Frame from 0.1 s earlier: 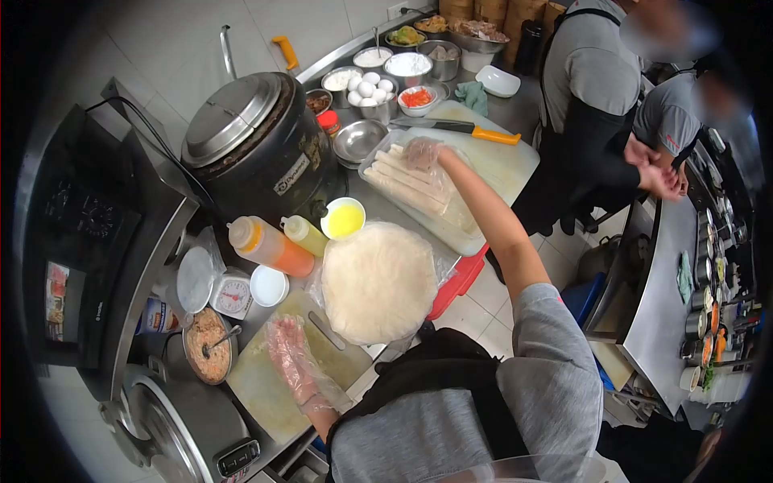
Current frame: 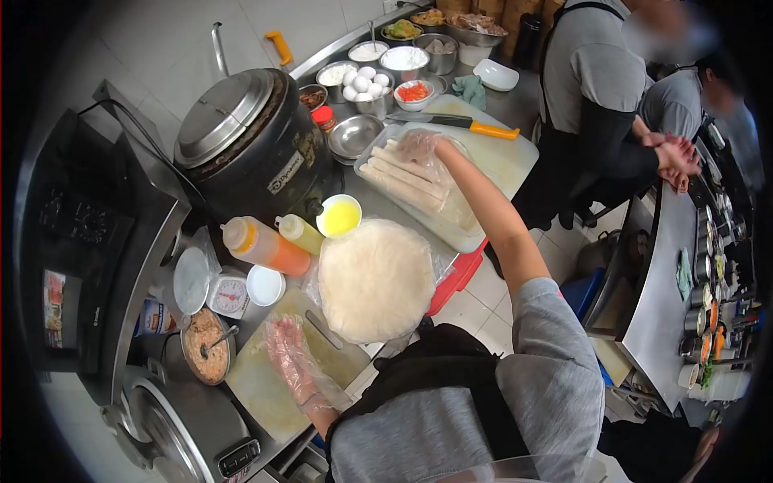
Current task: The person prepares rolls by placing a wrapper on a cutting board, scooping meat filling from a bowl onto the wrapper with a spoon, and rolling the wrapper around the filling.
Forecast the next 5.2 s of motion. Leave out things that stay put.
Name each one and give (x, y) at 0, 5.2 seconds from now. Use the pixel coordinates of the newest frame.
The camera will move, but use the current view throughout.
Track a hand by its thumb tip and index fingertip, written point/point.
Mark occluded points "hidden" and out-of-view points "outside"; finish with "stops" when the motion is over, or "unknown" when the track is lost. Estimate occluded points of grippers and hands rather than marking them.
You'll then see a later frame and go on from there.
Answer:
right hand: (405, 164)/(397, 153) (368, 298)/(375, 269)

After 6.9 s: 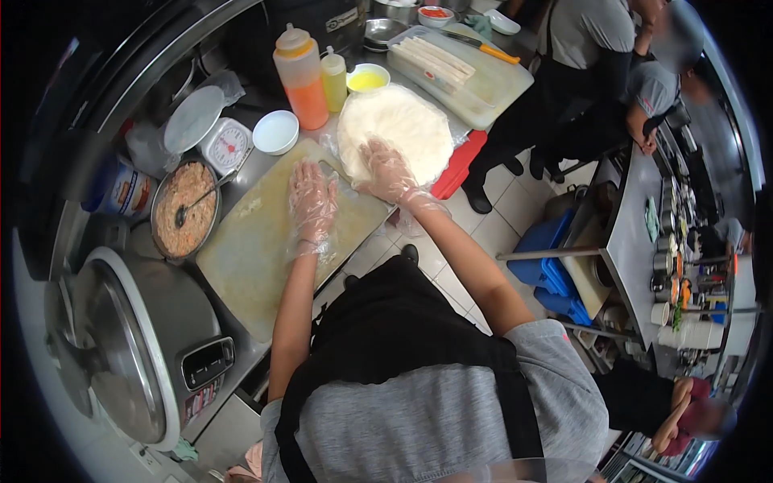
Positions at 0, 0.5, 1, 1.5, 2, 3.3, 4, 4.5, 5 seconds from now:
thin round spring roll wrapper: (396, 135) (393, 135) (396, 131) (397, 131) (394, 132) (468, 33) (285, 237) (280, 242) (264, 220)
left hand: (333, 182)/(313, 163) (336, 176)/(329, 159) (351, 142)/(353, 144) (354, 144)/(352, 142) (367, 139)/(363, 138) (341, 154)/(339, 157) (240, 272)/(234, 268) (256, 286)/(232, 270) (232, 267)/(222, 246)
right hand: (361, 181)/(365, 146) (380, 155)/(377, 147) (383, 155)/(375, 153) (373, 144)/(370, 132) (384, 130)/(380, 132) (489, 21)/(478, 16) (302, 172)/(300, 161) (298, 188)/(293, 162) (299, 171)/(293, 146)

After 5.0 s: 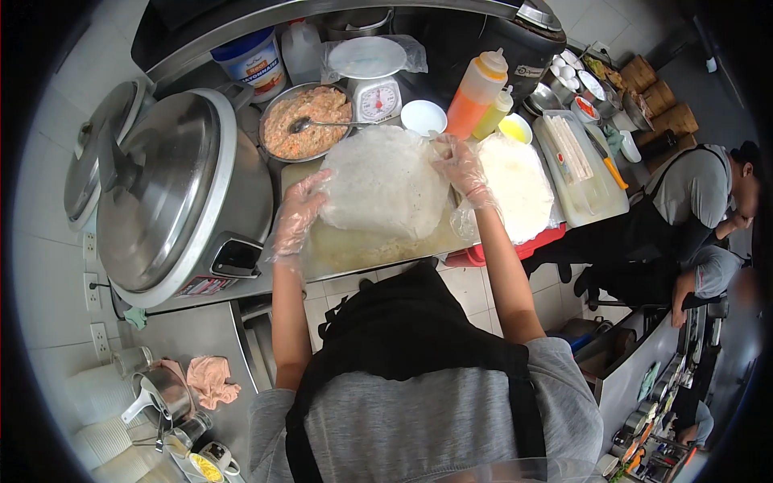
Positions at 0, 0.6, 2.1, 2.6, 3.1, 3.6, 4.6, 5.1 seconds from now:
thin round spring roll wrapper: (383, 181) (378, 206) stops
metal spoon: (329, 123) (329, 123) (319, 101) (308, 126) (313, 143) (323, 134) (397, 181) (404, 166)
portion of meat filling: hidden hidden hidden hidden hidden (301, 129) (351, 197) (383, 25)
left hand: (328, 198)/(330, 176) (327, 228)/(324, 207) (311, 156)/(278, 161) (307, 154)/(276, 161) (302, 153)/(280, 152) (298, 161)/(290, 165) (340, 179)/(363, 168) (386, 27)/(385, 23)
right hand: (433, 165)/(439, 142) (419, 183)/(429, 159) (333, 116)/(333, 113) (320, 131)/(322, 129) (320, 144)/(323, 141) (339, 139)/(338, 137) (445, 187)/(434, 175) (447, 193)/(442, 175)

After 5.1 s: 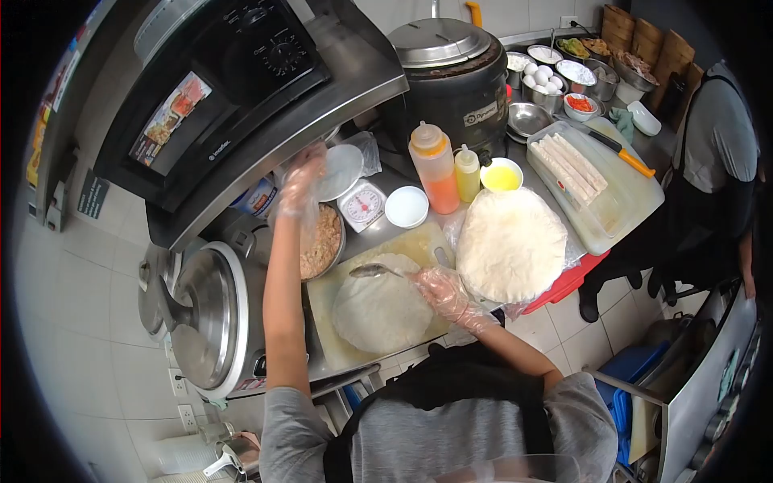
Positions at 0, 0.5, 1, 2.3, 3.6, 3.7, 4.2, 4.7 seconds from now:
metal spoon: (382, 270) (397, 265) (385, 265) (326, 257) (389, 251) (381, 264) (388, 266) (369, 247)
portion of meat filling: (314, 155) (342, 161) (339, 167) stops
left hand: (319, 153)/(321, 145) (343, 167)/(345, 152) (323, 161)/(323, 147) (336, 265)/(296, 264) (303, 199)/(308, 186) (316, 168)/(316, 160) (334, 147)/(329, 146) (311, 229)/(295, 212)
right hand: (421, 287)/(410, 274) (434, 286)/(423, 272) (421, 289)/(410, 275) (335, 249)/(334, 249) (423, 266)/(410, 259) (418, 274)/(405, 267) (419, 282)/(412, 272) (388, 269)/(380, 260)

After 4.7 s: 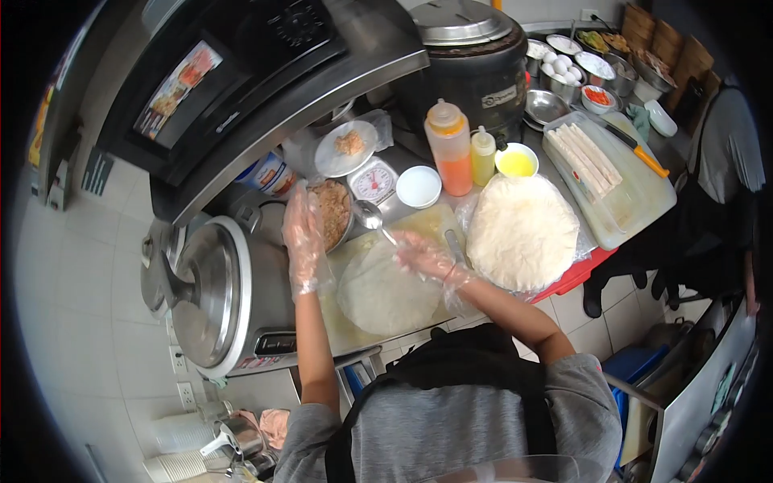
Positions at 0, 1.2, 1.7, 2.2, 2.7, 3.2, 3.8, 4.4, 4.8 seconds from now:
metal spoon: (379, 226) (330, 228) (328, 227) (333, 242) (381, 246) (378, 259) (387, 258) (334, 214) (335, 215)
left hand: (320, 205)/(304, 186) (343, 241)/(300, 231) (344, 242)/(300, 233) (304, 265)/(322, 249) (320, 263)/(335, 250) (342, 137)/(341, 127) (346, 122)/(344, 114) (333, 254)/(328, 248) (333, 251)/(329, 251)
right hand: (398, 250)/(390, 239) (340, 216)/(341, 216) (339, 224)/(341, 221) (363, 240)/(346, 233) (420, 254)/(398, 243) (420, 273)/(400, 261) (422, 274)/(407, 262) (348, 215)/(348, 212) (336, 207)/(335, 202)

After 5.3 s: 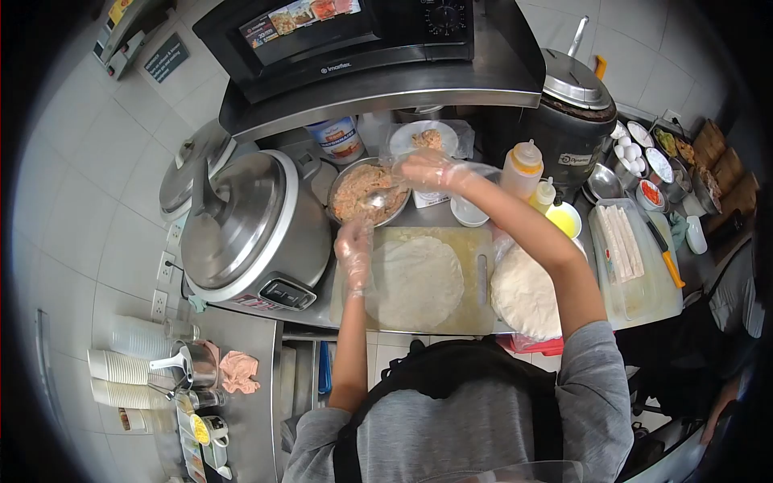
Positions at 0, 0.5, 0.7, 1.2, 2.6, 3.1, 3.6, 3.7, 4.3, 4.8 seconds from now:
metal spoon: (386, 194) (457, 199) (497, 221) (510, 241) (417, 199) stops
left hand: (369, 225)/(364, 220) (365, 215)/(379, 207) (379, 153)/(390, 148) (406, 101)/(413, 109) (406, 150)/(411, 142) (411, 153)/(414, 144) (391, 163)/(395, 152) (387, 170)/(391, 159) (361, 245)/(361, 233) (343, 274)/(342, 263)
right hand: (410, 180)/(404, 178) (476, 228)/(468, 219) (492, 251)/(485, 239) (482, 268)/(477, 257) (430, 134)/(433, 131) (432, 134)/(433, 131) (435, 132)/(443, 129) (434, 132)/(445, 131) (400, 122)/(400, 121) (371, 165)/(363, 158)

